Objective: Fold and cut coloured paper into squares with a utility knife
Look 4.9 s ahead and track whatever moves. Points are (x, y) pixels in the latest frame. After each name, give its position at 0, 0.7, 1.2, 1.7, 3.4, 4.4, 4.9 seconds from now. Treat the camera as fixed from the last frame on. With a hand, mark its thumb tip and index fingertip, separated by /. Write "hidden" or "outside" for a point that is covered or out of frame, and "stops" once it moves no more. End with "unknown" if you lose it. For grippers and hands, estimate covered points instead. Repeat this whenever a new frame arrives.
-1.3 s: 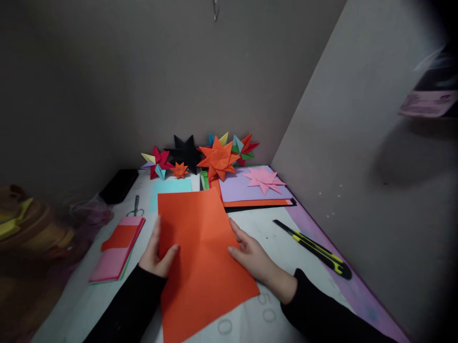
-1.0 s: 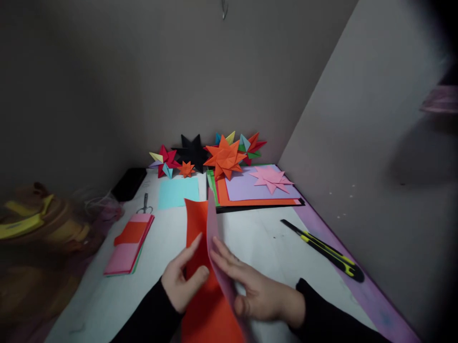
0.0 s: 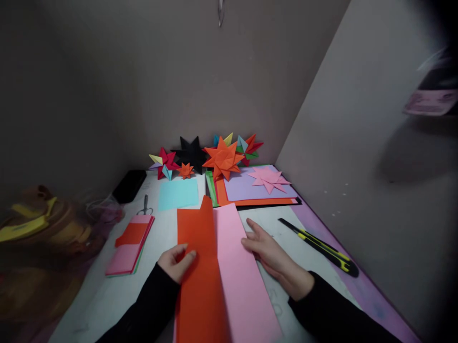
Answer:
orange paper sheet: (199, 272) (182, 221) (192, 243) (204, 269) (200, 249) (208, 236) (220, 232)
pink paper sheet: (240, 273) (247, 201) (233, 200) (208, 199) stops
left hand: (199, 249)/(195, 250) (166, 244)/(174, 230) unknown
right hand: (242, 239)/(242, 219) (253, 224)/(256, 221) unknown

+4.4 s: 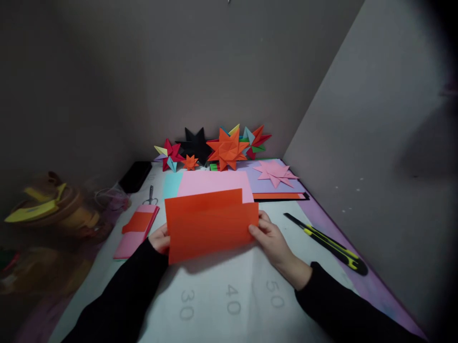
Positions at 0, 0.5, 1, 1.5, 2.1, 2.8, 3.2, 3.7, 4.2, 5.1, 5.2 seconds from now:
orange paper sheet: (211, 227) (223, 223) (224, 235) (223, 245) stops
left hand: (185, 236)/(187, 222) (186, 228)/(180, 219) (192, 232)/(184, 236) (188, 230)/(177, 234) (189, 231)/(185, 231) stops
right hand: (250, 227)/(244, 231) (254, 222)/(260, 232) (258, 221)/(260, 225) (257, 224)/(266, 229) (257, 222)/(259, 230) stops

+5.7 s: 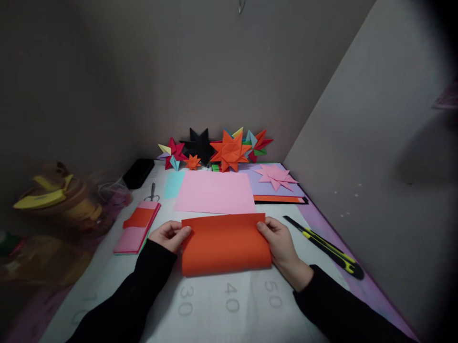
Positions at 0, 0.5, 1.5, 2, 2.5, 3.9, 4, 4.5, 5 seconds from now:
orange paper sheet: (225, 245) (220, 250) (218, 253) (219, 253) (216, 254) (222, 254) (222, 254) (217, 254) (217, 254)
left hand: (192, 228)/(185, 230) (192, 226)/(182, 232) (191, 234)/(183, 238) (208, 231)/(197, 229) (206, 246)/(212, 232) (218, 249)/(211, 222) (217, 246)/(210, 219) (211, 298)/(222, 281) (194, 316)/(198, 291)
right hand: (258, 224)/(260, 231) (250, 226)/(258, 234) (246, 232)/(251, 230) (243, 232)/(225, 231) (242, 273)/(227, 269) (270, 319)/(253, 287) (284, 313)/(268, 286) (230, 329)/(221, 285) (242, 321)/(237, 284)

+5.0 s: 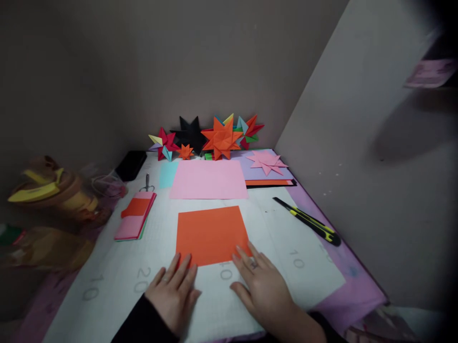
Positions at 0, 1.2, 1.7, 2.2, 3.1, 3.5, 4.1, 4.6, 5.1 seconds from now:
orange paper sheet: (212, 234) (184, 232) (184, 237) (186, 231) (184, 227) stops
black and yellow utility knife: (309, 221) (309, 221) (309, 221) (309, 221) (277, 224) (259, 231) (259, 231) (259, 231) (256, 229)
left hand: (193, 286)/(196, 266) (189, 279)/(190, 249) (159, 289)/(160, 258) (189, 243)/(179, 218) (211, 254)/(215, 230) (209, 249)/(215, 231) (211, 250)/(216, 233) unknown
right hand: (234, 286)/(230, 258) (176, 309)/(176, 253) (215, 261)/(219, 228) (188, 237)/(191, 211) (279, 227)/(271, 214) (261, 234)/(250, 221) (259, 233)/(248, 221) (259, 232)/(248, 221) (256, 232)/(243, 222)

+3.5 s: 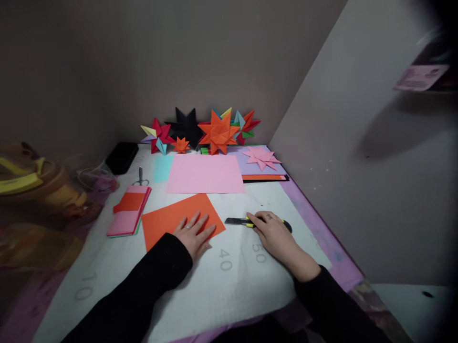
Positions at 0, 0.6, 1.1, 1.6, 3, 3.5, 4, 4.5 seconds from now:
black and yellow utility knife: (258, 224) (257, 224) (258, 224) (255, 222) (247, 220) (241, 219) (245, 221) (248, 223)
right hand: (258, 227)/(248, 215) (257, 225)/(246, 215) (257, 225)/(246, 215) (254, 225)/(241, 216) (246, 222)/(233, 214) (241, 222)/(227, 215) (246, 224)/(232, 217) (248, 226)/(233, 218)

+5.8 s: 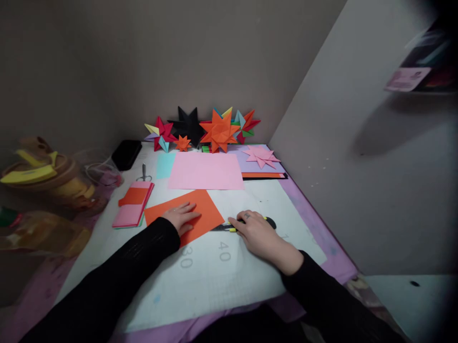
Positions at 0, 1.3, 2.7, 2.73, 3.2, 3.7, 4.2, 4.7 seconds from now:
black and yellow utility knife: (243, 226) (233, 233) (242, 231) (241, 231) (228, 237) (217, 244) (248, 229) (251, 230)
right hand: (241, 228)/(228, 220) (234, 236)/(221, 226) (236, 232)/(227, 221) (235, 232)/(226, 222) (225, 240)/(215, 229) (213, 246)/(203, 235) (248, 232)/(241, 218) (252, 231)/(245, 219)

